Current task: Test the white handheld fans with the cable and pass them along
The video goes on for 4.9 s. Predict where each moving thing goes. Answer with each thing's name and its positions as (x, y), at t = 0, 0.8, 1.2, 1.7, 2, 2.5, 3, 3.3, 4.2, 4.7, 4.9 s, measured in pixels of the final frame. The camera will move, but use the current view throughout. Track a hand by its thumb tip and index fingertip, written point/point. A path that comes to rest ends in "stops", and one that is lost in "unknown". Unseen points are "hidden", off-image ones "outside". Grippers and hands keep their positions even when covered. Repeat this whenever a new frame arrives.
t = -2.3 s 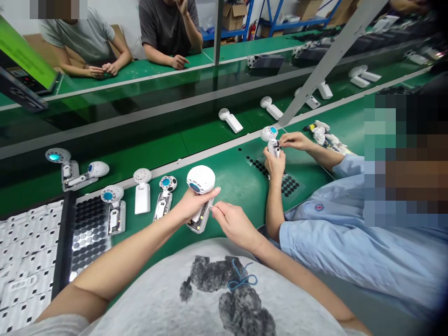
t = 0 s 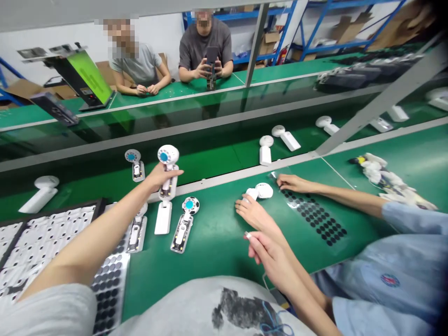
white test cable: hidden (236, 244) (239, 243) (260, 248) (267, 242) (253, 237) (239, 244) (239, 250) (257, 242) (260, 236) (258, 233)
white handheld fan: (167, 171) (241, 259) (241, 250) (236, 191) (301, 179) stops
white handheld fan: (163, 216) (163, 216) (163, 216) (163, 216) (163, 216) (166, 206) (231, 237) (232, 243) (227, 201) (248, 192) (249, 190)
white handheld fan: (135, 164) (135, 164) (135, 164) (135, 164) (135, 164) (135, 164) (135, 164) (135, 164) (135, 164) (135, 164) (203, 145)
left hand: (181, 171)/(176, 165) (241, 228)/(240, 217) (246, 231)/(244, 222) (239, 186)/(238, 184) (235, 182)/(228, 173) (172, 201)/(169, 197) (230, 217)/(233, 225) (237, 226)/(235, 226) (235, 194)/(230, 196) (242, 180)/(231, 176) (210, 154)/(198, 155)

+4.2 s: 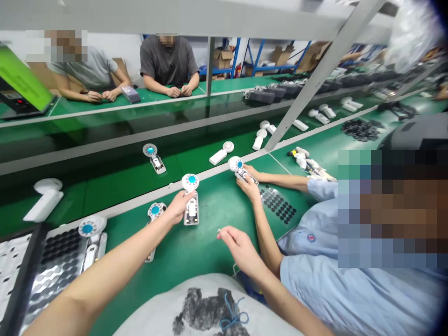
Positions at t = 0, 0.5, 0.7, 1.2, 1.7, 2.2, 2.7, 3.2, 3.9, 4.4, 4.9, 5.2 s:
white test cable: (219, 231) (223, 225) (222, 224) (220, 220) (202, 234) (203, 241) (202, 240) (209, 234) (210, 229) (211, 226) (195, 229) (198, 230)
white handheld fan: (190, 199) (213, 189) stops
white handheld fan: (154, 158) (154, 158) (164, 153) (178, 161) (174, 228) (185, 240) (190, 236) (203, 193) (199, 191) stops
white handheld fan: (43, 200) (43, 200) (43, 200) (43, 200) (43, 200) (43, 200) (43, 200) (43, 200) (104, 184) (135, 176) (162, 219) (175, 233)
left hand: (199, 192)/(196, 196) (207, 179)/(198, 177) (177, 159)/(164, 161) (185, 169)/(185, 167) (192, 214)/(192, 217) (207, 227)/(204, 224) (207, 226)/(204, 223) (208, 189)/(199, 187) unknown
right hand: (223, 231)/(219, 240) (225, 223)/(222, 235) (224, 222)/(221, 231) (223, 219)/(217, 227) (206, 233)/(205, 244) (204, 242)/(206, 254) (204, 241)/(202, 251) (212, 232)/(210, 242) unknown

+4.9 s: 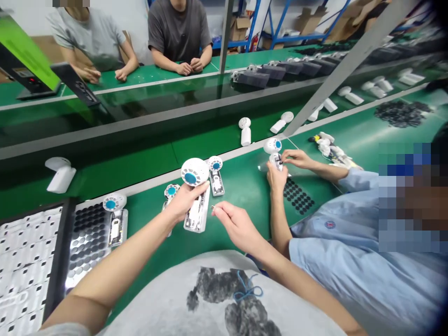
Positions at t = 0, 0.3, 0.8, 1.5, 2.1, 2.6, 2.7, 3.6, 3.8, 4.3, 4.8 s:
white test cable: (214, 209) (217, 210) (220, 215) (235, 217) (225, 212) (212, 217) (211, 218) (215, 239) (216, 242) (213, 247) (219, 250)
white handheld fan: (197, 193) (213, 207) (222, 213) (185, 189) (199, 178) stops
white handheld fan with soccer-ball pattern: (170, 201) (170, 201) (170, 201) (170, 201) (170, 201) (176, 206) (184, 206) (205, 233) (206, 236) (200, 235) (207, 235)
left hand: (211, 184)/(208, 184) (219, 193)/(217, 192) (228, 204)/(224, 199) (198, 185)/(194, 182) (201, 184)/(190, 171) (187, 205)/(183, 203) (191, 199)/(190, 201) (214, 218)/(212, 215) (214, 222)/(212, 217) (201, 226)/(199, 216) (214, 230)/(211, 219)
right hand: (217, 207)/(213, 217) (220, 211)/(218, 222) (220, 217)/(219, 229) (235, 216)/(235, 227) (227, 211)/(224, 221) (214, 217)/(213, 226) (214, 219)/(211, 228) (216, 241)/(217, 252) (217, 244)/(221, 256) (213, 248)/(218, 259) (219, 253)/(228, 262)

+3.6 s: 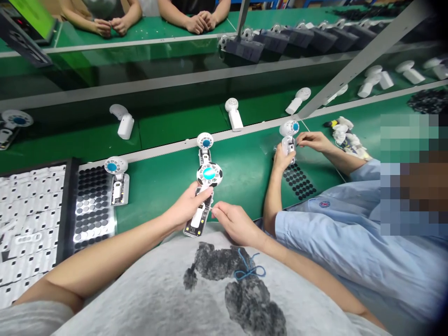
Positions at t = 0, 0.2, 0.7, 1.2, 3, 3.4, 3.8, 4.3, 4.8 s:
white test cable: (212, 207) (213, 210) (209, 213) (215, 216) (232, 190) (232, 182) (232, 180) (234, 169) (190, 187)
white handheld fan with soccer-ball pattern: (203, 198) (204, 201) (198, 199) (205, 199) (206, 149) stops
white handheld fan: (124, 121) (124, 121) (124, 121) (124, 121) (124, 121) (172, 95) (192, 93) (188, 95) (95, 182)
left hand: (214, 187)/(211, 186) (213, 191)/(211, 188) (200, 193)/(198, 186) (212, 197)/(211, 188) (212, 143)/(208, 147) (171, 109)/(170, 115) (195, 114)/(190, 114) (194, 132)/(196, 133) (166, 154)/(190, 180)
right hand: (213, 209)/(213, 219) (213, 211)/(216, 222) (209, 214)/(213, 224) (215, 218)/(222, 227) (232, 193)/(233, 206) (259, 132)/(249, 135) (230, 175)/(226, 182) (237, 167)/(232, 175) (194, 187)/(194, 190)

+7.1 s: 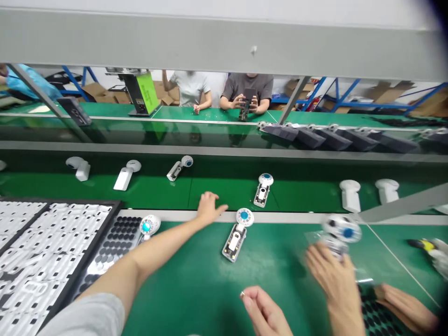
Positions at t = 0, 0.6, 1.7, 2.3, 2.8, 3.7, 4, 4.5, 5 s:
white test cable: (243, 295) (247, 275) (235, 310) (232, 311) (245, 299) (243, 274) (243, 278) (237, 310) (235, 324)
white handheld fan: (180, 168) (203, 177) (229, 315) (223, 323) (218, 227) (231, 228) stops
white handheld fan: (127, 175) (127, 175) (127, 175) (127, 175) (127, 175) (183, 210) (215, 230) outside outside
left hand: (226, 204)/(218, 197) (207, 177)/(205, 177) (243, 288)/(242, 266) (236, 297)/(236, 277) (223, 220)/(223, 218) unknown
right hand: (260, 267)/(253, 260) (248, 273)/(243, 280) (236, 313)/(239, 323) (228, 316)/(231, 326) (245, 302)/(243, 314) (245, 273)/(236, 282) (246, 281)/(239, 290) (239, 310)/(233, 328) (235, 326)/outside

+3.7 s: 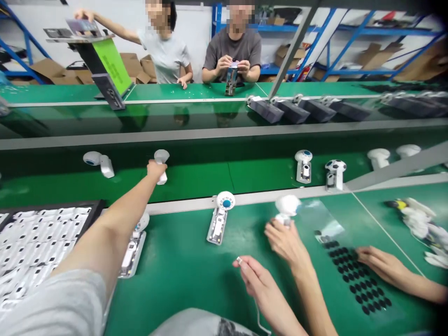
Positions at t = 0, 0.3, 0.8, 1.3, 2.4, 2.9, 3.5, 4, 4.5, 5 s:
white test cable: (239, 260) (239, 266) (233, 301) (233, 314) (234, 287) (240, 273) (245, 259) (224, 288) (226, 306) (226, 313)
white handheld fan: (171, 209) (202, 226) outside outside (229, 219) (234, 216) stops
white handheld fan: (100, 163) (100, 163) (100, 163) (100, 163) (100, 163) (141, 160) (177, 164) (213, 311) outside outside
right hand: (240, 260)/(233, 267) (242, 269)/(235, 277) (236, 301)/(231, 318) (233, 316)/outside (250, 266)/(244, 275) unknown

